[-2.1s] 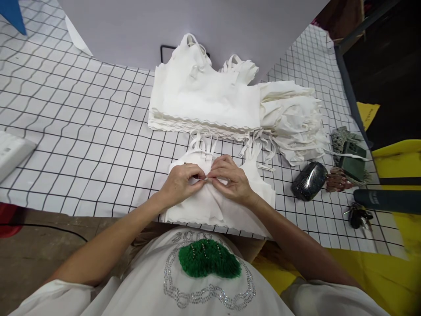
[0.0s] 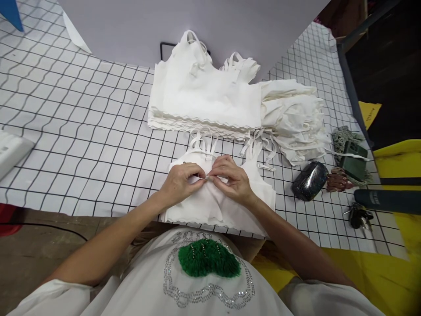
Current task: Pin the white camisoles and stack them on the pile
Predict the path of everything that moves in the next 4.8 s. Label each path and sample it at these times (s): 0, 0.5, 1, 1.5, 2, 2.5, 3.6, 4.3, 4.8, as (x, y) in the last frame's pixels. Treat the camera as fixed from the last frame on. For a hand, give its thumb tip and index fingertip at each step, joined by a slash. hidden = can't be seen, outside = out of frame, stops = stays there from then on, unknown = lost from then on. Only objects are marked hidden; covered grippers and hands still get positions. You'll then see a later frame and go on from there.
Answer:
white camisole: (217, 202) (217, 202) (217, 203) (216, 204) (217, 204) (217, 206) (220, 196) (220, 196) (231, 196)
left hand: (205, 177)/(205, 181) (204, 177)/(205, 181) (202, 178)/(209, 179) (202, 179)/(206, 181) (202, 179)/(206, 182) (201, 179)/(206, 181) (187, 202)/(195, 178) (253, 152)/(245, 146) (292, 147)/(265, 146)
right hand: (210, 176)/(207, 178) (210, 175)/(207, 178) (213, 175)/(209, 178) (214, 178)/(209, 181) (213, 178)/(209, 182) (215, 178)/(211, 185) (232, 220)/(247, 191) (250, 140)/(257, 143) (275, 143)/(268, 148)

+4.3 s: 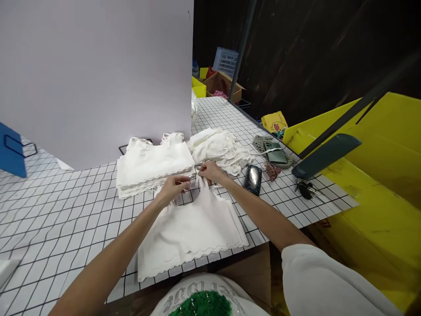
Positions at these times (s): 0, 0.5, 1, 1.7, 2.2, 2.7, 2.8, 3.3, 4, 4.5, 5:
left hand: (194, 183)/(191, 181) (209, 170)/(201, 175) (209, 179)/(203, 181) (197, 184)/(194, 182) (212, 179)/(214, 186) (212, 181)/(215, 186) (214, 186)/(217, 194) (214, 214)/(218, 218) (209, 215)/(206, 217) (206, 204)/(204, 208) (206, 192)/(206, 196)
right hand: (196, 175)/(201, 175) (201, 172)/(205, 175) (213, 148)/(213, 150) (210, 186)/(211, 187) (210, 193)/(208, 195) (201, 204)/(202, 199) (202, 212)/(204, 209) (212, 207)/(214, 211) (211, 209)/(211, 200) (202, 207)/(203, 206) (206, 192)/(207, 192)

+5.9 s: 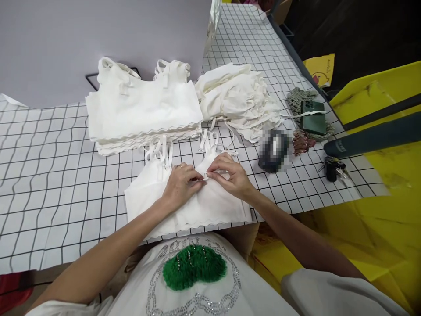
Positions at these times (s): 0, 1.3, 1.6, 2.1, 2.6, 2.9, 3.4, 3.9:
white camisole: hidden hidden hidden hidden hidden (246, 100) (263, 91) hidden
left hand: (203, 180)/(202, 181) (204, 181)/(203, 183) (204, 181)/(204, 184) (204, 180)/(204, 181) (175, 222)/(171, 192) (168, 213)/(165, 190) (132, 187)/(134, 161) unknown
right hand: (207, 173)/(208, 176) (207, 175)/(206, 182) (211, 176)/(211, 185) (210, 136)/(210, 141) (209, 219)/(210, 186) (249, 144)/(242, 141) outside unknown

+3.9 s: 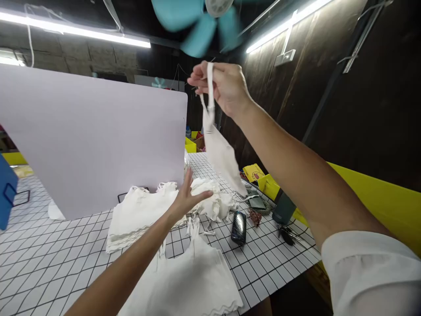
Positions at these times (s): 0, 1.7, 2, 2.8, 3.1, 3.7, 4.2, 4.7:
white camisole: (221, 154) (185, 213) (185, 210) (166, 223) (161, 225) (160, 205) (169, 196) (169, 169)
left hand: (213, 191)/(198, 169) (171, 201)/(174, 208) (166, 200)/(173, 219) (183, 194)/(177, 199) (164, 192)/(156, 197) (127, 191)/(120, 200) (106, 187)/(99, 197) (127, 169)/(123, 161)

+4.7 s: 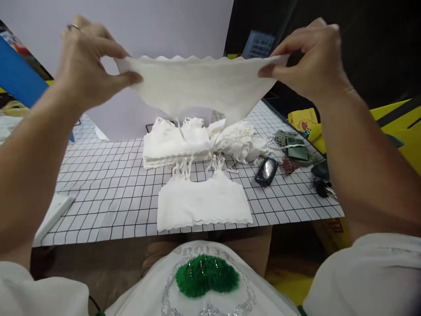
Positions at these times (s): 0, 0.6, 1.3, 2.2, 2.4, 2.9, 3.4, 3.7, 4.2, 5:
white camisole: (199, 84) (202, 192) (201, 201) (197, 201) (195, 204) (200, 201) (195, 201) (193, 199) (198, 201) (198, 206)
left hand: (143, 78)/(136, 68) (159, 201)/(168, 199) (170, 179)/(174, 179) (186, 164)/(183, 167) (188, 166)/(185, 168) (184, 168)/(183, 167) (182, 165)/(182, 166) (183, 169)/(181, 171) (180, 192)/(177, 188) (182, 195)/(181, 198)
right hand: (255, 74)/(263, 71) (244, 189)/(238, 189) (204, 165)/(202, 168) (189, 154)/(190, 158) (183, 160)/(184, 170) (191, 138)/(190, 139) (186, 156)/(176, 155) (178, 168)/(180, 170) (186, 176)/(187, 179) (184, 188)/(185, 192)

